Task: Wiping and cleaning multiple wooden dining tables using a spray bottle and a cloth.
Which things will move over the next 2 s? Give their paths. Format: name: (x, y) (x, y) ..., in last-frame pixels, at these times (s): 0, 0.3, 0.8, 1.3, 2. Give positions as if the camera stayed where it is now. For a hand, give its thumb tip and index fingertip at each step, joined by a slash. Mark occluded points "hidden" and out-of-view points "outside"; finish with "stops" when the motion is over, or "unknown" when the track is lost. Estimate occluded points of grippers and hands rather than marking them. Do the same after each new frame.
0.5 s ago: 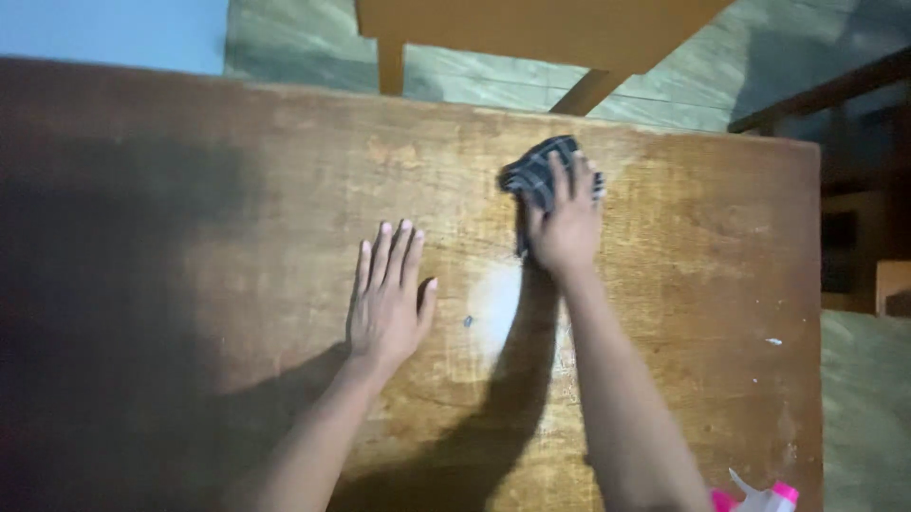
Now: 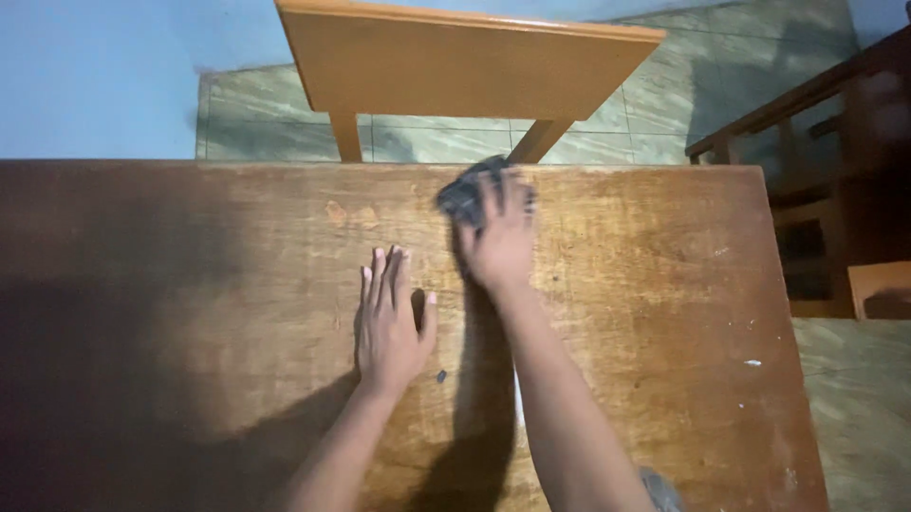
dark striped cloth: (481, 193) (550, 182) (493, 188) (308, 318) (273, 353)
left hand: (429, 294)/(401, 252) (436, 301)/(403, 256) (410, 302)/(381, 262) (255, 385)/(213, 343) (218, 389)/(170, 342)
right hand: (462, 221)/(487, 173) (546, 205)/(557, 157) (474, 212)/(498, 167) (316, 357)/(296, 301) (287, 401)/(255, 349)

